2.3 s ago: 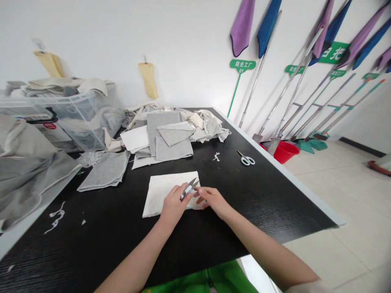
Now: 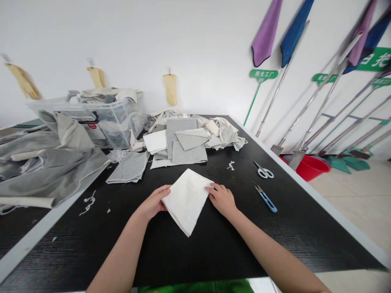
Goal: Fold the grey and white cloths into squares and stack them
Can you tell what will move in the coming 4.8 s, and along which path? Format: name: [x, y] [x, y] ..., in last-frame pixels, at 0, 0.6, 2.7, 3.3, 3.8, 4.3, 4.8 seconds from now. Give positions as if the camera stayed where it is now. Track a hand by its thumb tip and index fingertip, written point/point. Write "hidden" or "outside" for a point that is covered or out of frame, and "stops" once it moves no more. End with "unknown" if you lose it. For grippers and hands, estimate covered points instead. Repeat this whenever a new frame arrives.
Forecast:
folded white cloth: [187, 200] [187, 200] hidden [128, 166] stops
left hand: [171, 191]/[175, 188] [173, 202]/[173, 199] unknown

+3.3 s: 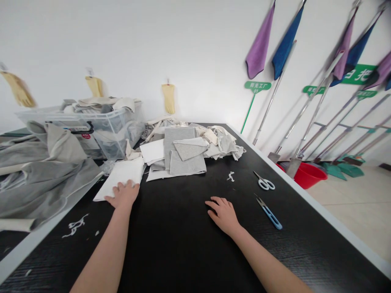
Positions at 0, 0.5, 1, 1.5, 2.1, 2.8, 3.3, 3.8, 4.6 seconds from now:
light grey cloth: [189, 148] [189, 148] [189, 148] [189, 148] [189, 148] [189, 148] [189, 148] [190, 147] [195, 128]
left hand: [138, 183]/[133, 182] [140, 176]/[137, 174] [163, 171]/[161, 168] [176, 167]/[174, 163] [177, 170]/[177, 164] stops
right hand: [211, 210]/[206, 202] [211, 209]/[206, 202] [211, 208]/[206, 201] [210, 206]/[205, 199] [187, 174]/[187, 172] [185, 166]/[184, 162] [207, 157]/[206, 158] [179, 165]/[181, 159] [195, 132]/[203, 119]

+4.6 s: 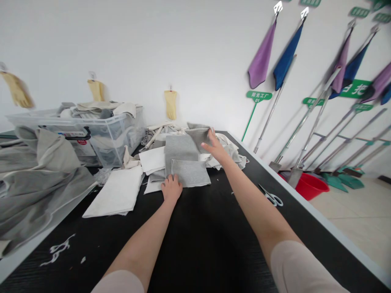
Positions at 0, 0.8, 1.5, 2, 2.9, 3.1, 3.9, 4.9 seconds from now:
light grey cloth: [199, 138] [204, 177] [195, 203] [194, 239] [193, 243] [197, 240] [210, 235] [213, 267]
left hand: [179, 183]/[177, 174] [204, 186]/[183, 162] [192, 182]/[190, 174] [175, 266]/[185, 259] [195, 233]/[195, 220] [211, 255]/[209, 230] [195, 245]/[198, 227] [200, 245]/[197, 234]
right hand: [201, 144]/[209, 129] [224, 175]/[215, 156] [206, 194]/[204, 186] [213, 252]/[201, 246] [216, 242]/[203, 237] [214, 232]/[206, 227] [218, 219]/[214, 209] [216, 269]/[214, 237]

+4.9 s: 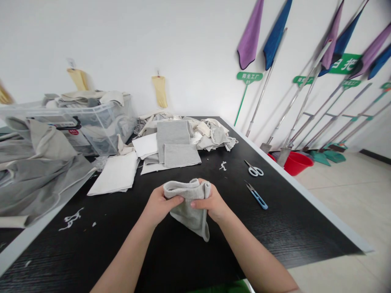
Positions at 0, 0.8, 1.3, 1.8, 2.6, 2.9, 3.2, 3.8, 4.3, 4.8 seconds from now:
light grey cloth: [189, 205] [186, 204] [186, 206] [180, 221] [184, 220] [184, 220] [184, 220] [184, 220] [184, 220] [180, 219]
left hand: [182, 197]/[181, 191] [176, 196]/[176, 195] [174, 194]/[173, 191] [170, 191]/[172, 191] [190, 197]/[197, 197] [189, 198]/[196, 195] [194, 198]/[199, 194] [194, 201]/[196, 187] [188, 194]/[189, 183] [174, 189]/[170, 181]
right hand: [191, 206]/[192, 189] [202, 194]/[204, 190] [206, 188]/[210, 184] [197, 185]/[195, 181] [198, 187]/[194, 178] [203, 182]/[199, 176] [202, 182]/[198, 179] [185, 193]/[183, 183] [187, 194]/[188, 180] [193, 212]/[192, 191]

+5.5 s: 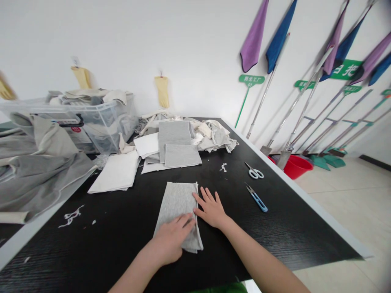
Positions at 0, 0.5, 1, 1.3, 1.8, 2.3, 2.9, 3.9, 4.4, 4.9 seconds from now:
light grey cloth: [179, 213] [180, 209] [179, 205] [176, 206] [178, 198] [170, 200] [166, 207] [103, 157] [115, 153] [112, 165]
left hand: [178, 247]/[197, 222] [175, 225]/[185, 218] [178, 220]/[186, 214] [182, 211]/[186, 206] [171, 201]/[176, 183] [157, 192]/[163, 177] [152, 182]/[155, 181] [101, 142]/[101, 140] [102, 167]/[109, 165] [124, 165]/[118, 159]

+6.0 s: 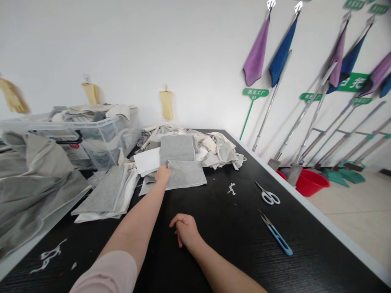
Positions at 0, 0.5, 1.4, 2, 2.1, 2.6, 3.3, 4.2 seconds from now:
grey cloth with white hem: [186, 173] [186, 174] [174, 191] [171, 235] [177, 220] [179, 197] [193, 223] [185, 259]
left hand: [169, 170]/[168, 168] [170, 175]/[170, 175] [170, 143]/[173, 133] [191, 151]/[184, 156] [179, 143]/[174, 149] [128, 139]/[126, 140] [110, 191]/[115, 175] unknown
right hand: [179, 225]/[170, 226] [181, 222]/[174, 223] [189, 211]/[201, 194] [196, 188]/[194, 180] [205, 187]/[200, 182] [235, 176]/[232, 172] [275, 141]/[266, 135] [230, 239]/[228, 219]

